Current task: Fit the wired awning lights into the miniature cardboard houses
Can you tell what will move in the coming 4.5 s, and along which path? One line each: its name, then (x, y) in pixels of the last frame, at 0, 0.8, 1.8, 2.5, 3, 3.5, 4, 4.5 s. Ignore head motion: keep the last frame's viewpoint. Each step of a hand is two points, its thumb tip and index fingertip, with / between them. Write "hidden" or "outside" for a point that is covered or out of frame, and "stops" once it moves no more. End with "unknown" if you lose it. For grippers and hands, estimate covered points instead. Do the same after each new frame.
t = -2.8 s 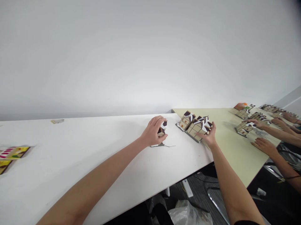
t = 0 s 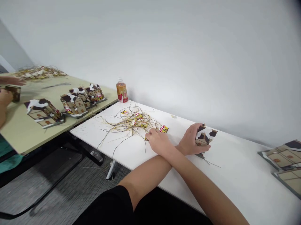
miniature cardboard house: (205, 139) (199, 138) hidden (204, 135) (206, 136) (205, 136) (205, 134) (202, 133)
wired striped awning light: (148, 136) (207, 96) outside outside outside outside (287, 96) (292, 99)
right hand: (151, 138)/(148, 138) (216, 99)/(214, 97) outside outside outside outside (300, 98)/(299, 96) outside

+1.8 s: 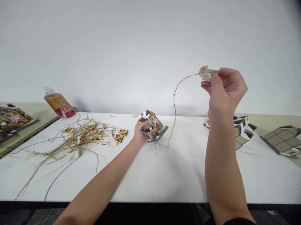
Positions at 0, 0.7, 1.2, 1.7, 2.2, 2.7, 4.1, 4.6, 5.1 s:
miniature cardboard house: hidden (157, 129) (158, 130) (158, 129) (157, 128) (155, 127) (156, 128) (154, 127) (152, 126)
wired striped awning light: (208, 73) (204, 76) (204, 77) (200, 78) (192, 80) (195, 81) (197, 79) (184, 83) (185, 84)
right hand: (215, 75)/(216, 72) (211, 78)/(210, 75) (210, 79)/(210, 76) (206, 79)/(205, 77) (198, 79)/(198, 78) (201, 80)/(199, 80) (204, 80)/(200, 76) (190, 83)/(188, 81) (192, 84)/(189, 82)

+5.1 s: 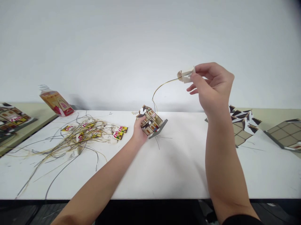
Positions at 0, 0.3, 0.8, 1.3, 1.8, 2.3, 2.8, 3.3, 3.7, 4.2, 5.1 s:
miniature cardboard house: (151, 122) (150, 122) (152, 122) (153, 123) (155, 124) (157, 126) (158, 127) (160, 129) (160, 129) (156, 125) (148, 119)
wired striped awning light: (186, 76) (187, 78) (199, 71) (197, 67) (199, 65) (202, 63) (206, 60) (212, 60) (210, 60) (192, 69) (165, 99)
left hand: (146, 117)/(150, 113) (144, 116)/(149, 112) (145, 117)/(150, 113) (148, 118)/(151, 113) (150, 119)/(154, 115) (151, 120)/(159, 115) (152, 121)/(160, 118) (153, 121)/(159, 119) (153, 120)/(161, 121) (151, 119)/(156, 115) (140, 113)/(146, 111)
right hand: (194, 75)/(191, 73) (195, 76)/(191, 75) (206, 70)/(201, 67) (206, 68)/(201, 63) (209, 68)/(203, 62) (212, 69)/(207, 60) (218, 66)/(212, 59) (225, 65)/(219, 57) (220, 68)/(218, 53) (202, 71)/(196, 68) (170, 97)/(167, 99)

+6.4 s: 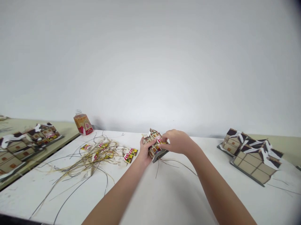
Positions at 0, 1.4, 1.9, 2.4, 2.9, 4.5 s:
wired striped awning light: (161, 141) (163, 146) stops
left hand: (157, 140)/(150, 135) (161, 144)/(142, 134) (163, 145)/(142, 133) (163, 145)/(144, 132) (164, 147)/(145, 131) (163, 144)/(149, 132)
right hand: (161, 144)/(166, 145) (163, 152)/(166, 146) (166, 145)/(167, 145) (167, 143)/(168, 145) (169, 150)/(170, 148) (167, 152)/(171, 145)

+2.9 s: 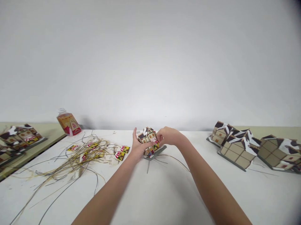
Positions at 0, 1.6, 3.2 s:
left hand: (155, 143)/(136, 128) (154, 140)/(140, 129) (156, 142)/(143, 128)

